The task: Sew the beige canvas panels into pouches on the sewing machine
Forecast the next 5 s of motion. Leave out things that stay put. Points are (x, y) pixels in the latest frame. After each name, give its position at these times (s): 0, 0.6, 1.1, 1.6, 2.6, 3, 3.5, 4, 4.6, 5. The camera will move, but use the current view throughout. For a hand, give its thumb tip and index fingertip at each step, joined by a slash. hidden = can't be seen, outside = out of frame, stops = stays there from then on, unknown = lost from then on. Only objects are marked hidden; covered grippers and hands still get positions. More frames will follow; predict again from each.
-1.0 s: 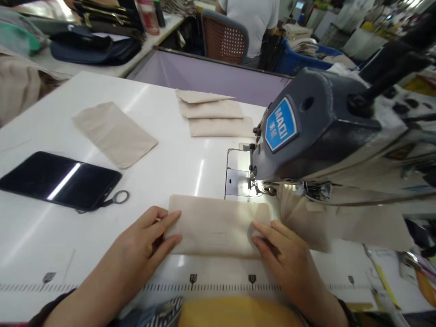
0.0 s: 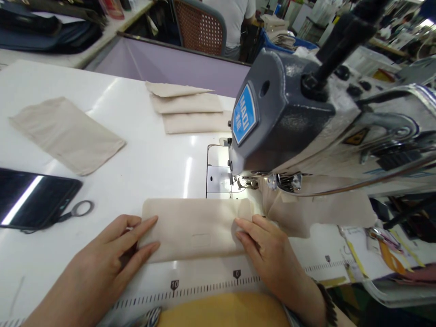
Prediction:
beige canvas panel: (196, 229) (194, 230) (195, 230) (195, 231) (206, 233) (204, 231) (202, 227) (201, 229) (203, 204) (220, 178)
right hand: (243, 230)/(233, 224) (244, 229)/(236, 230) (246, 231)/(239, 231) (246, 233)/(240, 232) (244, 240)/(222, 228) (240, 237)/(217, 224) (206, 247)/(204, 219) (202, 261)/(198, 223) (217, 245)/(217, 219) (243, 214)/(235, 209)

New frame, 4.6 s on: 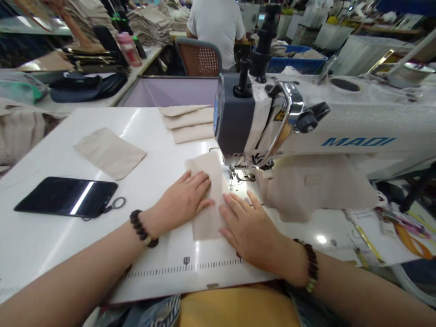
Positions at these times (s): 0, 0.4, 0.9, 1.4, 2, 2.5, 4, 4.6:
beige canvas panel: (207, 195) (220, 173) (222, 171) (223, 171) (223, 167) (221, 163) (200, 200) (197, 189)
left hand: (213, 200)/(211, 183) (225, 195)/(226, 182) (226, 189)/(227, 179) (226, 189)/(226, 179) (228, 195)/(232, 195) (230, 187)/(232, 186) (231, 216)/(236, 217) (225, 200)/(232, 202)
right hand: (220, 227)/(220, 208) (242, 202)/(236, 199) (244, 199)/(234, 197) (244, 200)/(236, 198) (242, 202)/(239, 204) (244, 195)/(235, 191) (247, 207)/(241, 209) (244, 203)/(239, 204)

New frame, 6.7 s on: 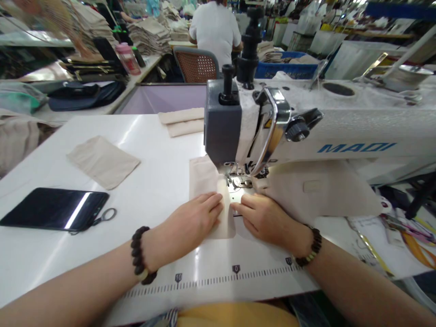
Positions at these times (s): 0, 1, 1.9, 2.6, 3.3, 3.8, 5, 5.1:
beige canvas panel: (211, 195) (217, 179) (214, 172) (211, 162) (190, 187) (190, 207) (188, 177) (189, 175)
left hand: (222, 217)/(225, 207) (222, 196)/(226, 191) (222, 196)/(227, 197) (224, 188)/(223, 195) (227, 209)/(219, 205) (227, 224)/(222, 228) (221, 188)/(227, 184) (220, 188)/(227, 185)
right hand: (241, 212)/(234, 213) (240, 207)/(233, 207) (240, 205)/(231, 199) (239, 204)/(233, 204) (242, 204)/(229, 195) (239, 211)/(237, 216) (240, 203)/(230, 197) (240, 203)/(230, 197)

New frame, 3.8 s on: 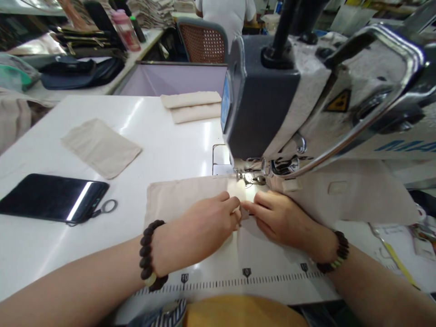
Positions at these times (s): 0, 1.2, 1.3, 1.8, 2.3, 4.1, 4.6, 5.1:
beige canvas panel: (198, 204) (195, 170) (196, 168) (211, 132) (211, 124) stops
beige canvas panel: (342, 191) (342, 191) (342, 191) (342, 191) (338, 197) (226, 253) (227, 232) (223, 226)
left hand: (238, 224)/(232, 227) (231, 183)/(237, 179) (231, 184)/(238, 180) (220, 175)/(216, 160) (227, 193)/(227, 182) (157, 301)/(194, 264) (174, 252)/(189, 236) (174, 228)/(179, 209)
right hand: (252, 210)/(248, 215) (252, 201)/(240, 193) (251, 201)/(240, 193) (253, 205)/(239, 190) (317, 223)/(316, 223) (296, 297)/(257, 271) (277, 237)/(264, 243) (266, 239)/(258, 222)

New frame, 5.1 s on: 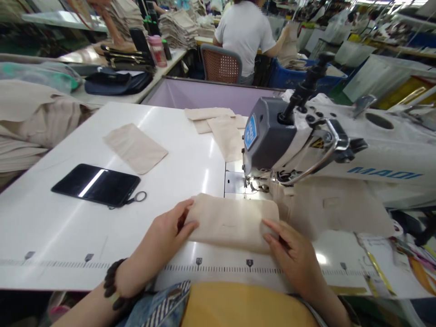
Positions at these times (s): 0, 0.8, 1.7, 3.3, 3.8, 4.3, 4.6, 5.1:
beige canvas panel: (232, 223) (232, 225) (233, 227) (228, 222) (230, 223) (227, 224) (223, 223) (235, 186)
left hand: (194, 218)/(197, 204) (194, 223)/(199, 215) (193, 221)/(199, 212) (195, 218)/(196, 211) (206, 223)/(223, 218) (229, 235)/(222, 202) (200, 225)/(196, 197) (234, 191)/(234, 181)
right hand: (268, 235)/(261, 222) (265, 230)/(261, 224) (264, 230)/(261, 226) (266, 226)/(261, 222) (257, 226)/(247, 219) (239, 241)/(237, 217) (240, 239)/(237, 216) (257, 216)/(245, 213)

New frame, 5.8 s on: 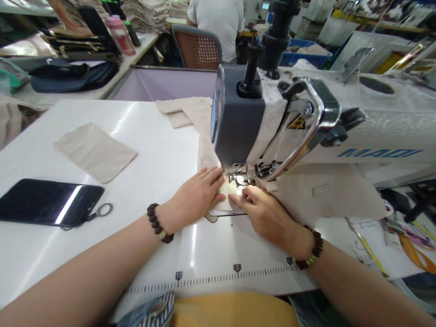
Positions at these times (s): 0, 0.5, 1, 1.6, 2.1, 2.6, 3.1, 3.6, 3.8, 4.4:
beige canvas panel: (219, 175) (219, 173) (217, 169) (214, 161) (195, 168) (187, 206) (190, 188) (188, 173) (187, 172) (167, 162)
right hand: (248, 204)/(230, 199) (246, 202)/(231, 198) (244, 205)/(234, 203) (245, 200)/(234, 195) (246, 200)/(232, 192) (244, 210)/(236, 212) (244, 204)/(232, 199) (245, 201)/(235, 199) (244, 200)/(234, 198) (246, 202)/(232, 197)

